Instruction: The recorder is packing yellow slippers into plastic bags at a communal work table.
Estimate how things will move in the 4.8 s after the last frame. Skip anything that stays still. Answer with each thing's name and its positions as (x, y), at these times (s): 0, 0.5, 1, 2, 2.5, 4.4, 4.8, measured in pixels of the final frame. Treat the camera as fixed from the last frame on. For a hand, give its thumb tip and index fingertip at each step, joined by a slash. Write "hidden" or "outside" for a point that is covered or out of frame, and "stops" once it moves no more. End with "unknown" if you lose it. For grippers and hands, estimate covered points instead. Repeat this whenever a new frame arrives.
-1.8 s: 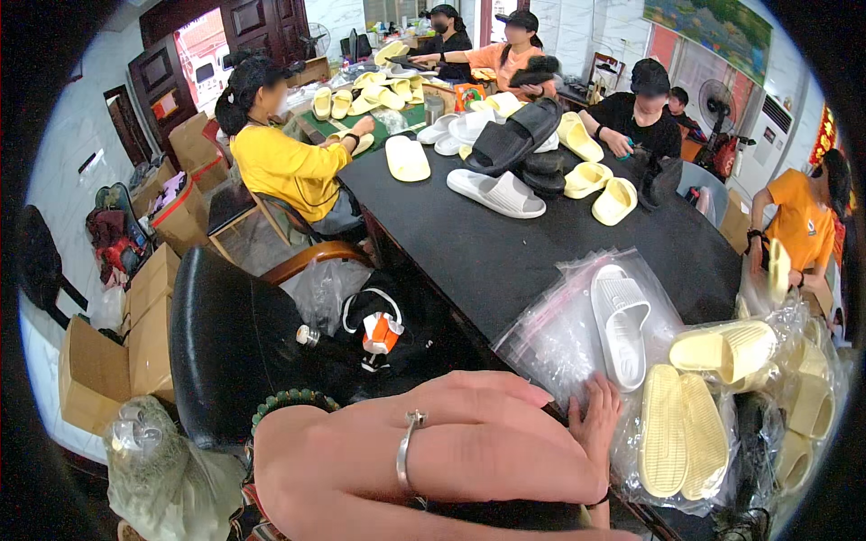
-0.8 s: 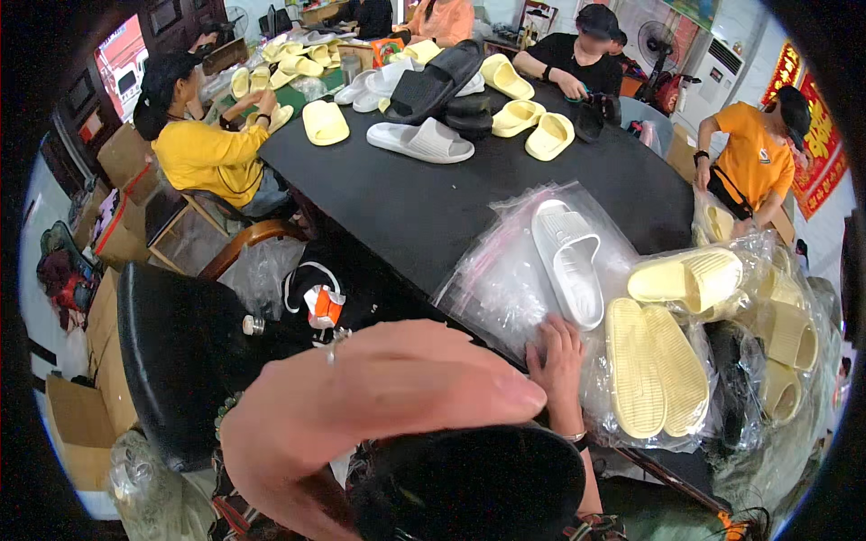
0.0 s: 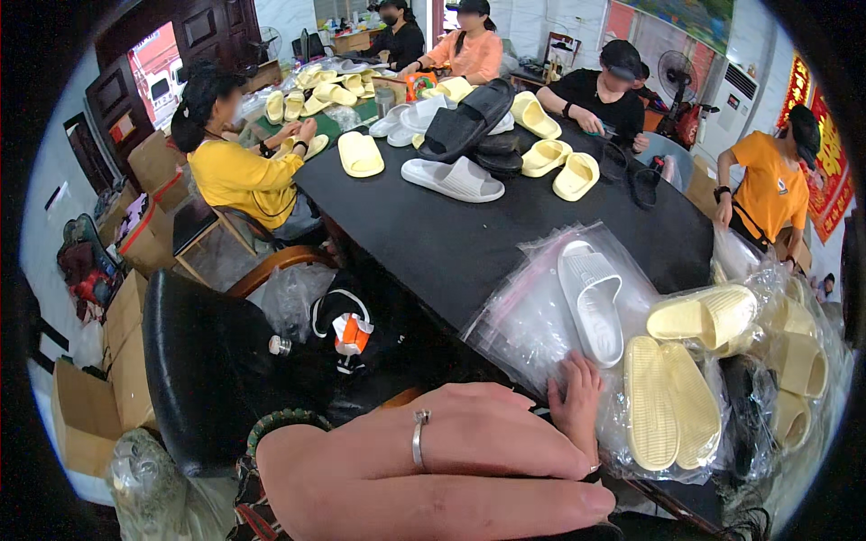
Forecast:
black cup: (562, 534) (501, 531) (525, 539) (512, 476) (478, 418) (598, 529) (616, 538)
left hand: outside/(558, 507) outside outside (495, 526)/(532, 409) (458, 485)/(477, 338) outside outside

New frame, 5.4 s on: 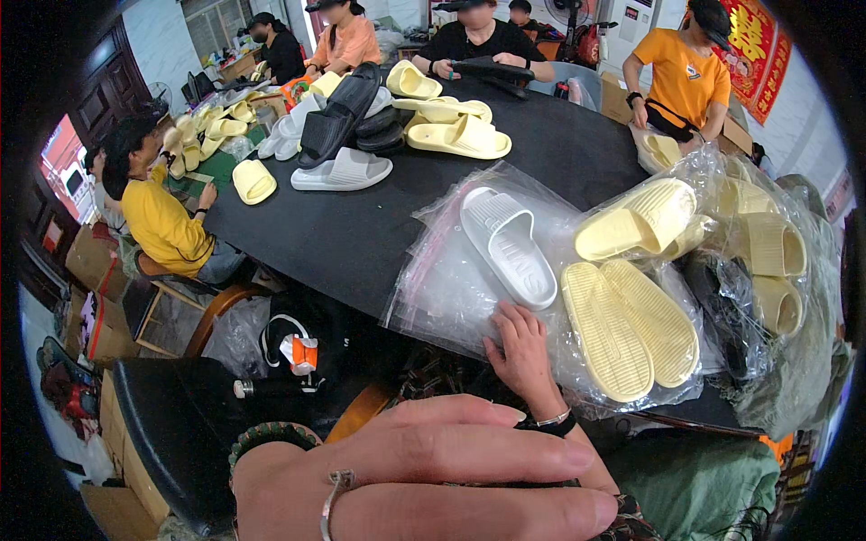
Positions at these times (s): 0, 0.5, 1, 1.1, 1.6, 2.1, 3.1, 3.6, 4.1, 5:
black cup: (519, 524) (517, 510) (532, 525) (535, 525) (473, 538) (428, 473) outside outside outside (392, 496)
left hand: outside outside outside/(532, 508) (539, 529)/(559, 460) outside/(505, 519) outside/(524, 483) outside outside outside (428, 522)/(370, 412)

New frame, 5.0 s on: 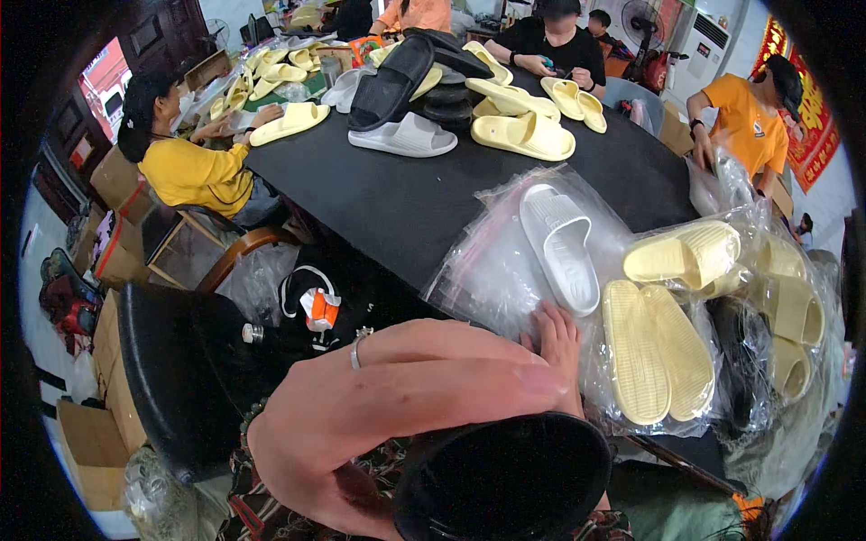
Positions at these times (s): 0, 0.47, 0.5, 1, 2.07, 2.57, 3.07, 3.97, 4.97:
black cup: (503, 483) (498, 490) (497, 485) (521, 508) (523, 540) hidden hidden (510, 491) (493, 502)
left hand: (521, 512)/(510, 387) (491, 514)/(498, 422) (491, 515)/(501, 422) outside/(527, 456) outside/(621, 516) outside unknown

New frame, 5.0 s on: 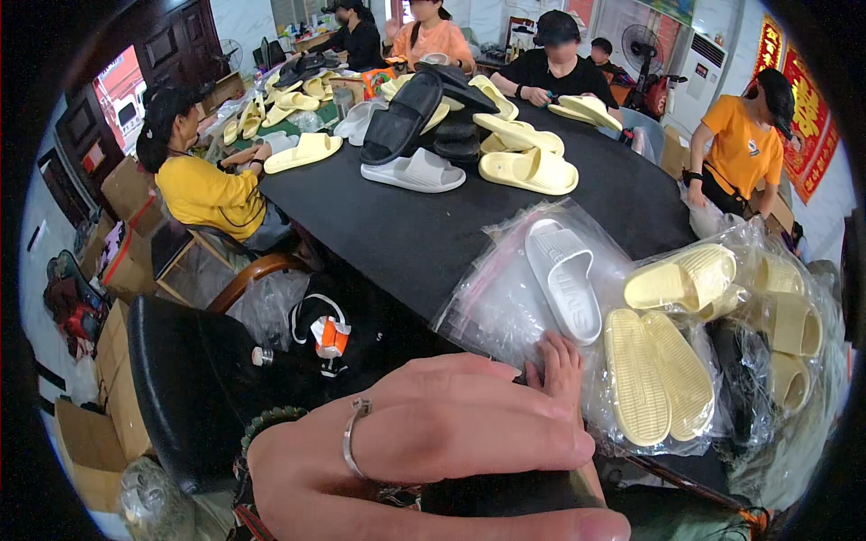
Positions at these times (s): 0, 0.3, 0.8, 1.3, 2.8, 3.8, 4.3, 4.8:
black cup: (503, 492) (514, 508) (525, 533) hidden (550, 529) (494, 518) outside hidden
left hand: outside outside outside outside outside/(523, 504) outside outside unknown

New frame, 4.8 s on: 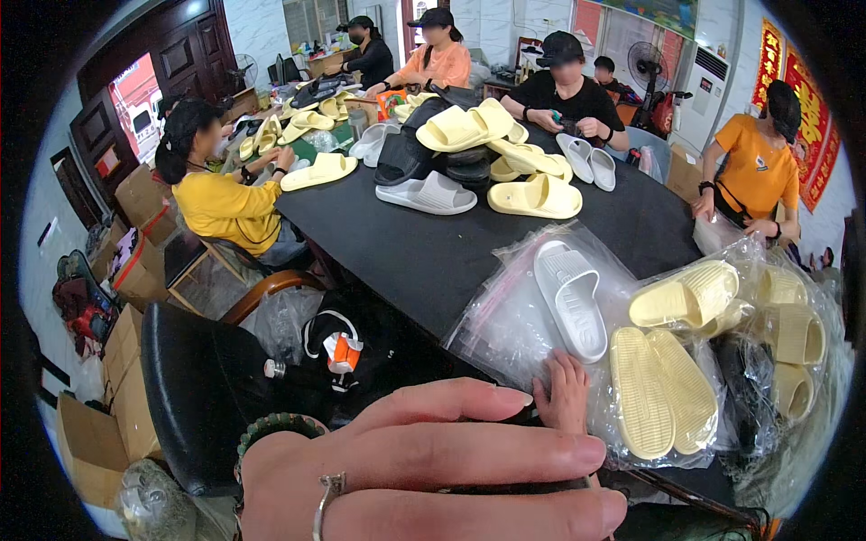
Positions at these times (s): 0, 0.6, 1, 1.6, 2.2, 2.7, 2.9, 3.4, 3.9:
black cup: hidden hidden hidden (539, 514) (486, 486) (549, 523) (513, 476) (523, 500) (544, 503)

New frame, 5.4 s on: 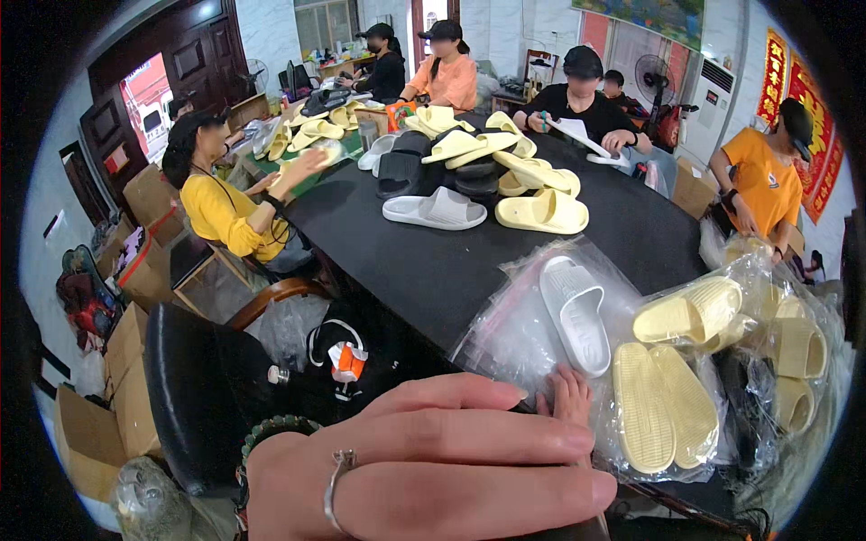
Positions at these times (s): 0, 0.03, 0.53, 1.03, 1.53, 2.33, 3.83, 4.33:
black cup: (562, 534) (561, 538) outside outside outside (474, 520) outside outside

